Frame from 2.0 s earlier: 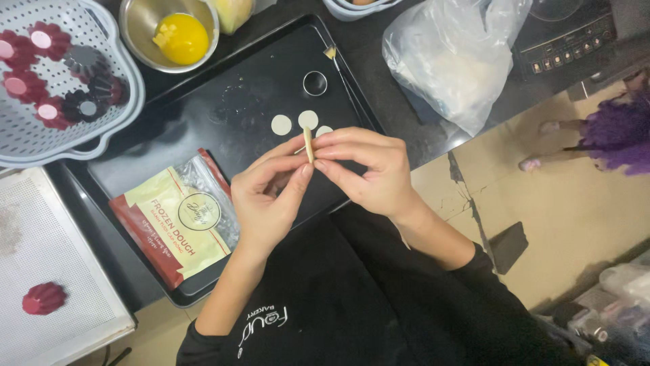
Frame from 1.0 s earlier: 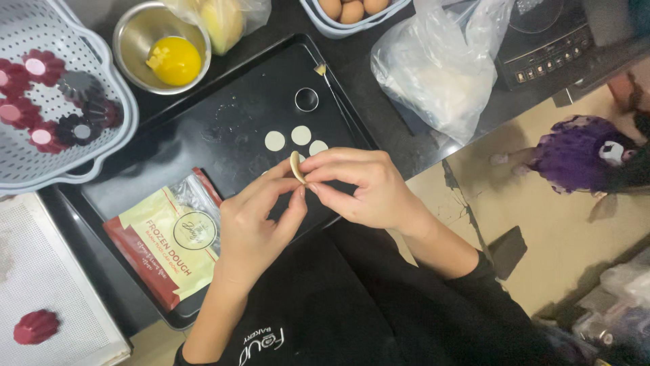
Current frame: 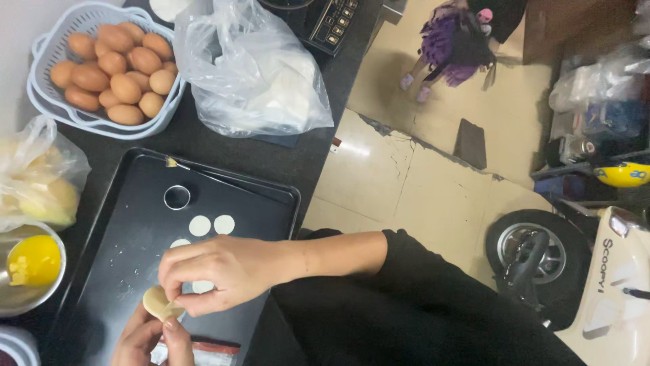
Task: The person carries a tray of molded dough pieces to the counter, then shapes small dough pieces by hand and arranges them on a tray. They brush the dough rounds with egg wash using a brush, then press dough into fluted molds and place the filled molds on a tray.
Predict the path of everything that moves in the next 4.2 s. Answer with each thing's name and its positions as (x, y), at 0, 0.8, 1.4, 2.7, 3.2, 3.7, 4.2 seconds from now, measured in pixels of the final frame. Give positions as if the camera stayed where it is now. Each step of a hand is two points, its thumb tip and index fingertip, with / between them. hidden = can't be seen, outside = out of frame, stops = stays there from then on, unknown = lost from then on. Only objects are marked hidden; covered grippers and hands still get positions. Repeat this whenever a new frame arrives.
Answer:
small dough round: (159, 301) (142, 319) (164, 272) (235, 277) stops
small dough round: (158, 303) (141, 321) (165, 329) (154, 279) (150, 294) (146, 304) (140, 304)
small dough round: (157, 304) (140, 322) (165, 330) (153, 280) (149, 295) (145, 306) (139, 306)
left hand: (172, 317)/(162, 314) (159, 330)/(161, 314) (159, 344)/(167, 331) (176, 298)/(163, 285) (169, 310)/(157, 307) (168, 319)/(151, 319) (165, 317)/(148, 317)
right hand: (181, 308)/(181, 300) (167, 323)/(164, 313) (178, 271)/(173, 267) (175, 298)/(160, 293) (184, 291)/(167, 291) (183, 295)/(167, 297) (178, 295)/(161, 295)

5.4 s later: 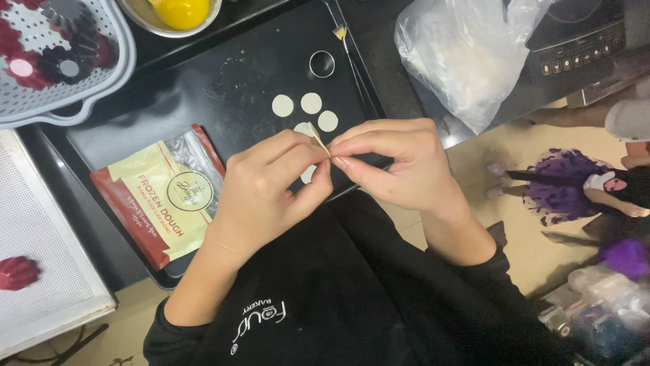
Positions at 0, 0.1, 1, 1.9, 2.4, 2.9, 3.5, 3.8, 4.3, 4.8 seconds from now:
fan brush with black handle: (356, 74) (356, 74) (356, 74) (356, 74) (356, 74) (355, 72) outside outside outside (288, 96)
small dough round: (320, 140) (319, 141) (319, 133) (293, 129) (290, 94) (267, 104) (271, 107) (245, 108) (239, 104) (239, 104)
small dough round: (318, 140) (318, 141) (315, 133) (283, 129) (241, 142) (252, 133) (247, 131) stops
left hand: (326, 166)/(321, 159) (326, 166)/(321, 161) (322, 161)/(316, 148) (299, 138)/(291, 137) (242, 133)/(241, 126) (249, 128)/(246, 125) (267, 112)/(265, 99) (241, 108)/(240, 107) (236, 111)/(232, 110) (230, 112)/(228, 117)
right hand: (341, 158)/(338, 149) (341, 158)/(338, 149) (332, 155)/(333, 145) (306, 130)/(305, 123) (289, 84)/(287, 75) (359, 91)/(358, 74) outside outside outside (276, 101)/(276, 99)

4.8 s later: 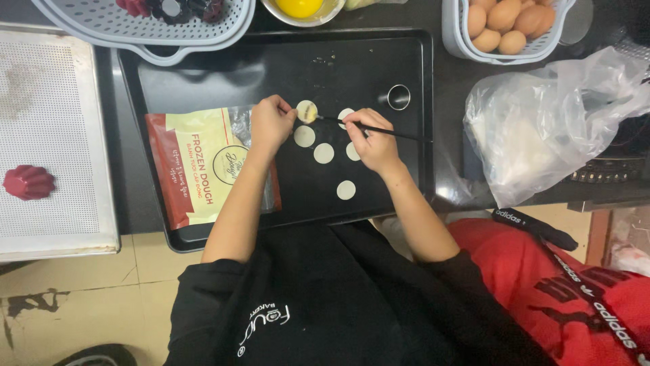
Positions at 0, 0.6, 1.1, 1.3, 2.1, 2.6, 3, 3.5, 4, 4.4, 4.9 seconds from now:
fan brush with black handle: (366, 127) (360, 123) (432, 61) outside (389, 109) (374, 122) (411, 60) (398, 33) (364, 155) (360, 156) (370, 114)
left hand: (293, 110)/(289, 114) (294, 110)/(288, 115) (296, 108)/(290, 107) (296, 106)/(293, 107) (298, 106)/(290, 104) (296, 108)/(290, 106) (299, 122)/(293, 119) (296, 131)/(291, 128) (294, 130)/(288, 130) (293, 130)/(288, 129) (255, 113)/(247, 95)
right hand: (349, 124)/(349, 121) (341, 121)/(339, 118) (399, 46)/(395, 47) outside (363, 106)/(360, 100) (351, 119)/(349, 117) (382, 52)/(378, 48) (375, 28)/(373, 22) (347, 151)/(344, 148) (343, 152)/(341, 148) (361, 110)/(346, 119)

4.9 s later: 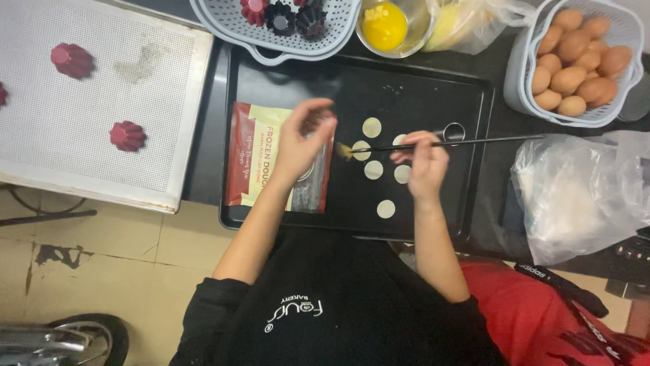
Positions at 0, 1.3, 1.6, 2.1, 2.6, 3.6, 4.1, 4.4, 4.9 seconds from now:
fan brush with black handle: (437, 143) (477, 148) (459, 56) (492, 82) (419, 177) (470, 76) (487, 104) (441, 195) (430, 203)
left hand: (331, 122)/(329, 106) (354, 148)/(350, 146) (354, 159)/(363, 151) (346, 148)/(344, 143) (349, 146)/(343, 143) (378, 176)/(379, 171) (355, 171)/(352, 165) (363, 172)/(353, 171) (361, 173)/(352, 169)
right hand: (423, 141)/(406, 146) (467, 136)/(461, 134) (442, 41)/(445, 39) (468, 64)/(465, 65) (402, 169)/(401, 168) (457, 61)/(451, 59) (470, 89)/(464, 86) (424, 185)/(419, 184) (416, 194)/(414, 193)

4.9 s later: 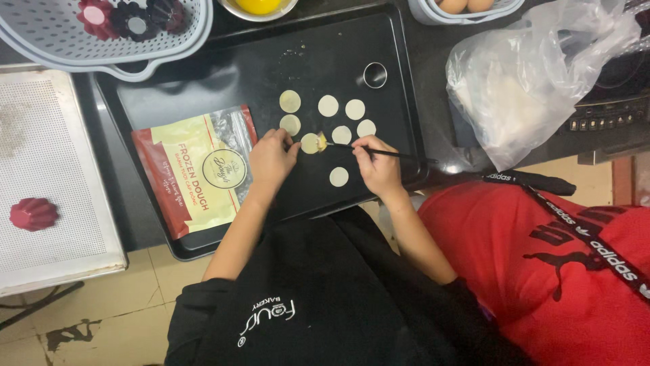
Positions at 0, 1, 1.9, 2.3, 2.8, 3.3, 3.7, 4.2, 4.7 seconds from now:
fan brush with black handle: (371, 150) (394, 141) (433, 109) (403, 116) (388, 105) stops
red fluted mold: hidden hidden hidden hidden (158, 1) (257, 118) (269, 126) (292, 140) (294, 139)
small dough round: (311, 143) (311, 143) (311, 143) (311, 143) (311, 143) (307, 146) (303, 158) (300, 142) (301, 141)
left hand: (299, 146)/(289, 146) (296, 149)/(296, 145) (253, 145)/(254, 134) (136, 70)/(130, 64) (174, 10)/(167, 4) (241, 111)/(258, 107) (260, 120)/(274, 121) (282, 131)/(296, 131) (283, 130)/(299, 129)
right hand: (357, 146)/(354, 146) (375, 136)/(369, 136) (421, 110)/(426, 122) (396, 94)/(411, 101) (310, 144)/(315, 134) (312, 145)/(314, 139) (307, 159)/(308, 154) (310, 136)/(311, 136) (309, 138)/(310, 124)

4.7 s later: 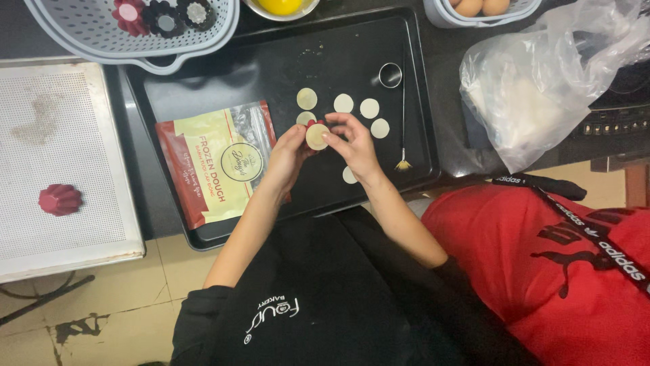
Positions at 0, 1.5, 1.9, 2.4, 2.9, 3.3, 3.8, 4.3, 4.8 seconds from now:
small dough round: (318, 137) (329, 138) stops
left hand: (300, 127)/(315, 126) (312, 128)/(324, 134) (309, 127)/(324, 132) (329, 134)/(328, 133) (320, 131)/(326, 134) (322, 133)/(327, 132) (321, 134)/(327, 133) stops

